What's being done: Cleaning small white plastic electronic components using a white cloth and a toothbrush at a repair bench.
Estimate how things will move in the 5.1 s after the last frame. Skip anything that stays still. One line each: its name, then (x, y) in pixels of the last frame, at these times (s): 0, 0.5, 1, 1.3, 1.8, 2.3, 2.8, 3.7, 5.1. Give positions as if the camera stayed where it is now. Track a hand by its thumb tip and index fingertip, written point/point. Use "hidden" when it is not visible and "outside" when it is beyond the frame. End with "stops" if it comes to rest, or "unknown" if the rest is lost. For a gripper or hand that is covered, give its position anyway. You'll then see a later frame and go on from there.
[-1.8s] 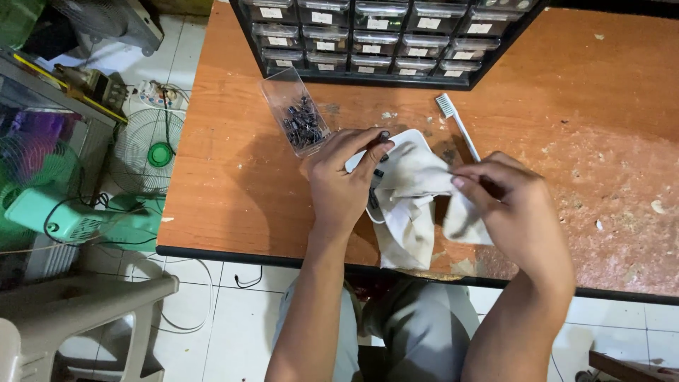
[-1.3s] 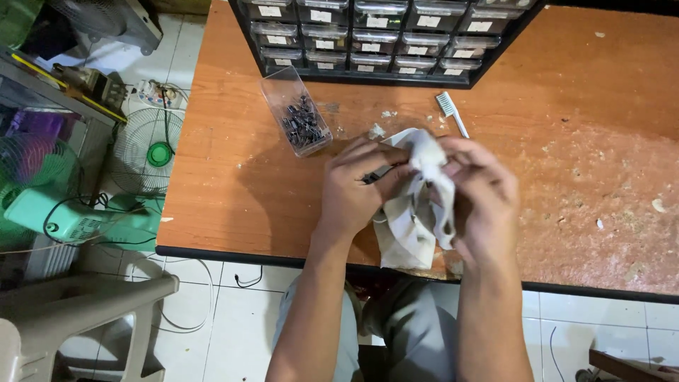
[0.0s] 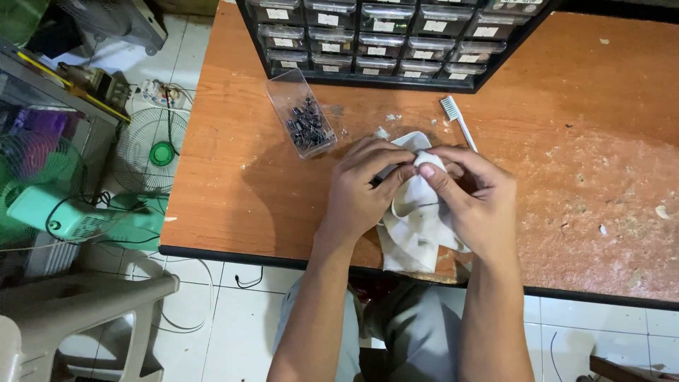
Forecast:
white cloth: (419, 214) (423, 203) (416, 213) (414, 210) (410, 217) (413, 224) (429, 206) (443, 239) (449, 236)
white toothbrush: (465, 129) (465, 129) (465, 129) (465, 129) (465, 129) (465, 129) (465, 129) (458, 143) (494, 125)
left hand: (416, 164)/(417, 156) (402, 152)/(403, 148) (416, 165)/(412, 153) (404, 155)/(406, 151) (411, 161)/(409, 153) (412, 178)/(403, 168) (397, 182)/(396, 166) (395, 183)/(410, 174) (427, 162)/(426, 143)
right hand: (423, 172)/(427, 157) (444, 164)/(446, 152) (419, 176)/(427, 160) (422, 172)/(425, 157) (407, 168)/(406, 158) (404, 182)/(401, 168) (475, 154)/(466, 154) (470, 173)/(477, 163) (490, 165)/(493, 145)

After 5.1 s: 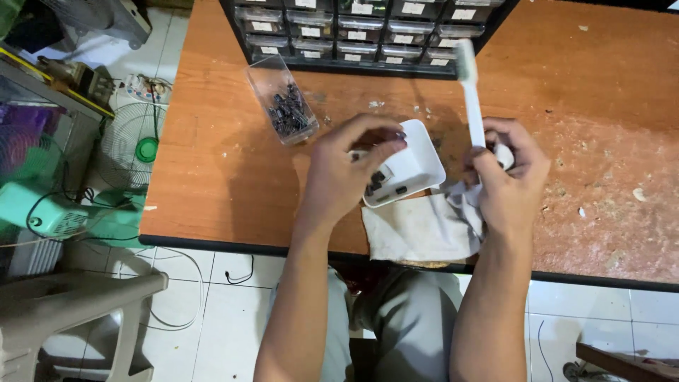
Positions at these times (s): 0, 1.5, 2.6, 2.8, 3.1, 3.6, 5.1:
white cloth: (433, 223) (390, 227) (385, 240) (382, 240) (382, 239) stops
white toothbrush: (473, 108) (419, 160) (383, 176) (360, 190) (369, 183) (364, 185) (376, 180)
small dark capacitor: (400, 136) (383, 169) (337, 154) (337, 154) (336, 154) (331, 152) (330, 155)
left hand: (408, 146)/(407, 127) (377, 172)/(373, 159) (324, 157)/(331, 151) (329, 160)/(336, 152) (326, 158)/(331, 150) (323, 155)/(329, 148) (319, 157)/(326, 154)
right hand: (472, 151)/(474, 131) (391, 176)/(398, 168) (386, 197)/(386, 167) (370, 204)/(365, 176) (382, 195)/(379, 165) (376, 199)/(372, 175) (388, 194)/(390, 170)

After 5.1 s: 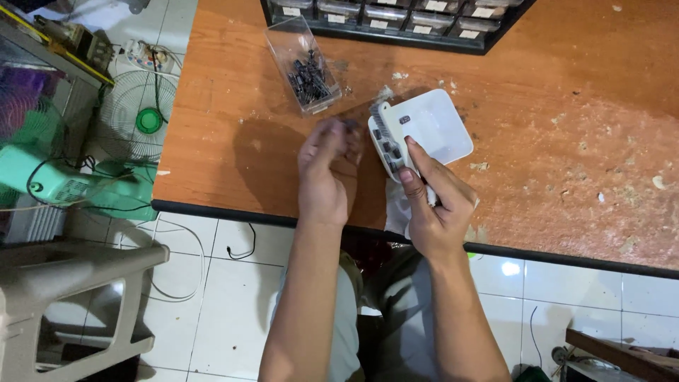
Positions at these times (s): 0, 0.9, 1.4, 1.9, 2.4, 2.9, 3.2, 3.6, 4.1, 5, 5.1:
white cloth: (401, 210) (401, 209) (401, 209) (401, 210) (414, 211) (425, 212) (479, 217) (426, 217) (434, 214) (434, 216) (438, 213)
white toothbrush: (403, 151) (406, 145) (409, 141) (400, 146) (402, 158) (420, 163) (387, 157) (402, 156) (422, 159) (409, 167) (431, 159)
small dark capacitor: (349, 127) (352, 123) (386, 131) (363, 119) (363, 127) (360, 125) (352, 124) (345, 123) (352, 128) (362, 138) (363, 139)
left hand: (337, 128)/(344, 126) (338, 128)/(345, 129) (374, 133)/(373, 128) (353, 126)/(356, 113) (358, 133)/(360, 118) (360, 132)/(356, 117) (353, 128)/(335, 118) (345, 130)/(317, 139) (347, 133)/(317, 148) (356, 142)/(344, 141) (357, 142)/(341, 142)
right hand: (409, 169)/(412, 144) (414, 170)/(418, 145) (411, 164)/(415, 136) (406, 165)/(408, 141) (407, 173)/(402, 146) (421, 179)/(419, 154) (397, 173)/(394, 150) (409, 174)/(402, 151) (426, 177)/(422, 154) (414, 182)/(409, 163) (431, 174)/(425, 150)

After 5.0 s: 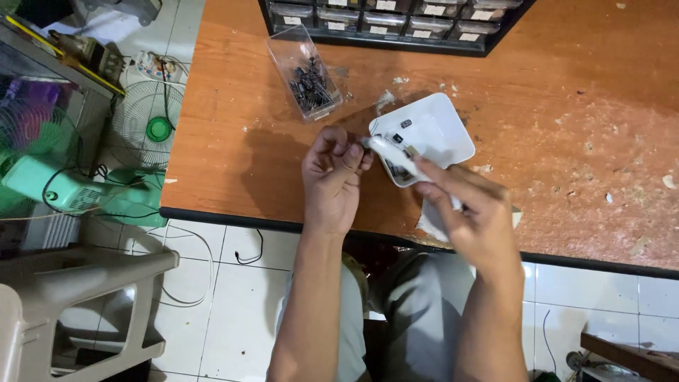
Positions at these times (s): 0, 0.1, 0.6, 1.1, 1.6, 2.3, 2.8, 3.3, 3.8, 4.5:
white cloth: (437, 219) (442, 215) (452, 215) (494, 217) (443, 217) (499, 219) (497, 220) (494, 221) (499, 218) (501, 218)
white toothbrush: (412, 170) (433, 161) (410, 172) (396, 158) (430, 164) (408, 163) (393, 170) (397, 156) (404, 168) (402, 170)
small dark capacitor: (364, 142) (366, 143) (368, 138) (356, 132) (343, 126) (356, 130) (351, 140) (359, 142) (358, 137) (351, 133)
left hand: (359, 146)/(347, 145) (360, 146)/(344, 147) (361, 146)/(341, 144) (361, 134)/(337, 153) (343, 130)/(325, 155) (351, 135)/(354, 124) (346, 144)/(353, 141) (350, 141)/(360, 138) (351, 137)/(361, 131) (342, 138)/(351, 130)
right hand: (417, 185)/(411, 166) (434, 176)/(426, 153) (411, 190)/(405, 169) (399, 175)/(395, 150) (435, 179)/(429, 153) (410, 174)/(403, 150) (395, 185)/(391, 162) (404, 175)/(400, 149) (407, 183)/(401, 157) (408, 186)/(400, 162)

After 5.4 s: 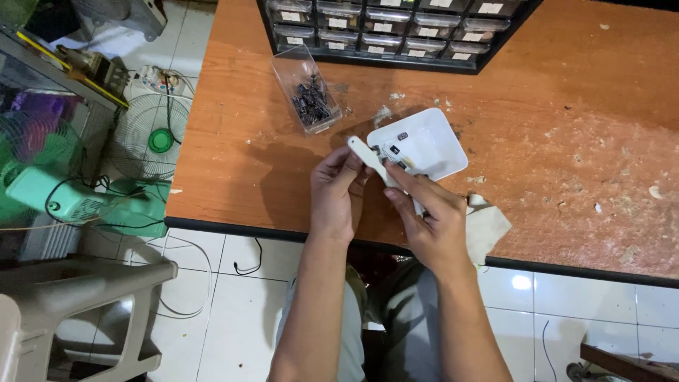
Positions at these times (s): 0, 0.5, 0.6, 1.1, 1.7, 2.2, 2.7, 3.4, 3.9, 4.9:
white cloth: (484, 228) (484, 228) (487, 227) (482, 228) (485, 228) (491, 229) (488, 228) (510, 229) (518, 230) (504, 232)
white toothbrush: (385, 174) (401, 165) (397, 176) (392, 171) (404, 163) (418, 160) (402, 170) (420, 175) (428, 176) (416, 171)
small dark capacitor: (362, 151) (369, 154) (343, 145) (358, 149) (375, 154) (368, 147) (361, 139) (363, 144) (361, 144) (375, 153)
left hand: (358, 151)/(363, 147) (362, 152)/(365, 147) (335, 146)/(344, 143) (352, 149)/(359, 145) (364, 153)/(367, 147) (346, 144)/(355, 140) (355, 149)/(357, 134) (365, 154)/(358, 137) (360, 150)/(357, 133) (372, 157)/(366, 150)
right hand: (387, 189)/(384, 164) (407, 185)/(406, 160) (402, 191)/(397, 167) (395, 187)/(393, 162) (413, 184)/(410, 158) (418, 175)/(420, 149) (403, 184)/(402, 158) (423, 185)/(415, 163) (427, 189)/(422, 167) (424, 188)/(416, 163)

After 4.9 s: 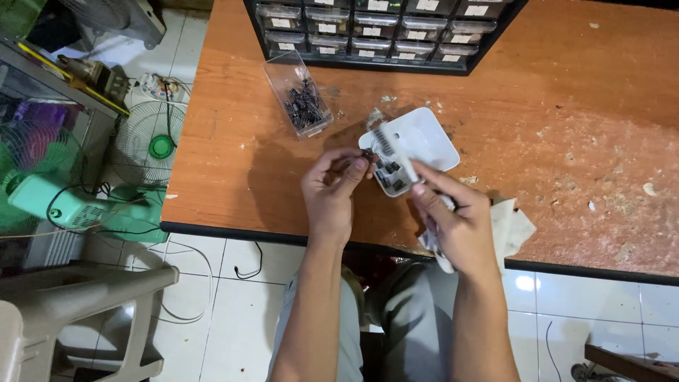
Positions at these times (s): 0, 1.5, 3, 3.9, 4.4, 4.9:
white cloth: (496, 231) (487, 213) (416, 211) (403, 218) (390, 220) (389, 216)
white toothbrush: (408, 172) (477, 116) (473, 123) stops
small dark capacitor: (368, 155) (330, 112) (395, 178) (378, 179) (395, 182) (392, 182)
left hand: (365, 159)/(359, 152) (333, 118)/(331, 97) (388, 176)/(387, 164) (371, 178)/(370, 166) (390, 181)/(387, 169) (384, 182)/(394, 177)
right hand: (416, 188)/(408, 164) (495, 162)/(519, 109) (449, 171)/(453, 141) (409, 180)/(411, 167) (445, 184)/(424, 178) (396, 195)/(401, 179)

